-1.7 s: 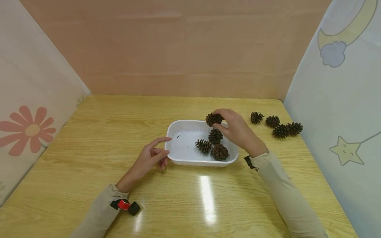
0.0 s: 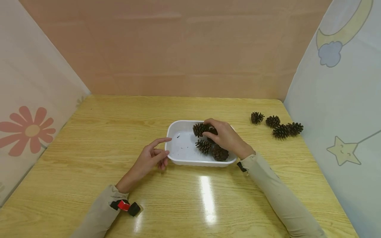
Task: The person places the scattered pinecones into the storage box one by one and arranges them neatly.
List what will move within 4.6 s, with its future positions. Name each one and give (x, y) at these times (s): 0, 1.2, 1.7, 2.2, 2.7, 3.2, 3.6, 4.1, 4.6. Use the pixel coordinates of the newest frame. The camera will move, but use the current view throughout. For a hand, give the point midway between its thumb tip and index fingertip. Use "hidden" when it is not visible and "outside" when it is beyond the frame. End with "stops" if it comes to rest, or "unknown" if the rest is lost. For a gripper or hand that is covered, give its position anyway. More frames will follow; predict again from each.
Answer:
right hand: (205, 129) (221, 130) (240, 128) (261, 124) (275, 123) (279, 126) (279, 128) (276, 132) (273, 130)

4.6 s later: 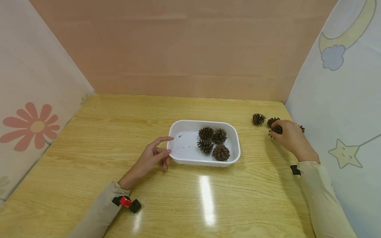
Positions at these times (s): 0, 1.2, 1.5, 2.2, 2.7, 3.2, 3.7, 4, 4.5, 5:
brown pinecone: (276, 131) (259, 130) (251, 130) (236, 129) (225, 131) (210, 138) (197, 141) (194, 145) (194, 150) (194, 152)
right hand: (275, 131) (258, 129) (249, 130) (236, 128) (224, 132) (207, 137) (197, 143) (194, 147) (193, 152) (196, 153)

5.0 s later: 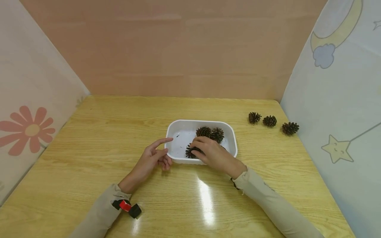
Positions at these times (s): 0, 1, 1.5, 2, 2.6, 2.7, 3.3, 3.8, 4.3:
brown pinecone: (291, 128) (291, 128) (291, 128) (291, 128) (291, 128) (291, 128) (288, 127) (285, 128) (283, 125)
right hand: (194, 152) (213, 134) (235, 125) (263, 119) (286, 117) (289, 117) (292, 124) (289, 127) (288, 123)

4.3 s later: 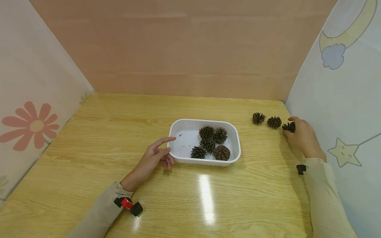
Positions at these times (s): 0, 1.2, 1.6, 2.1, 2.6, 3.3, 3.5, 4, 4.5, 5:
brown pinecone: (289, 128) (285, 119) (279, 117) (261, 117) (246, 121) (224, 125) (217, 126) (197, 131) (184, 142) (182, 148)
right hand: (293, 125) (288, 117) (282, 116) (265, 116) (249, 120) (225, 126) (215, 126) (195, 132) (183, 143) (181, 148)

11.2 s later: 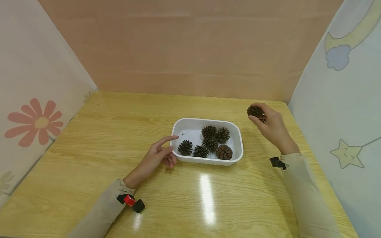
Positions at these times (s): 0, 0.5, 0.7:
brown pinecone: (255, 112) (239, 114) hidden
right hand: (255, 111) (238, 115) unknown

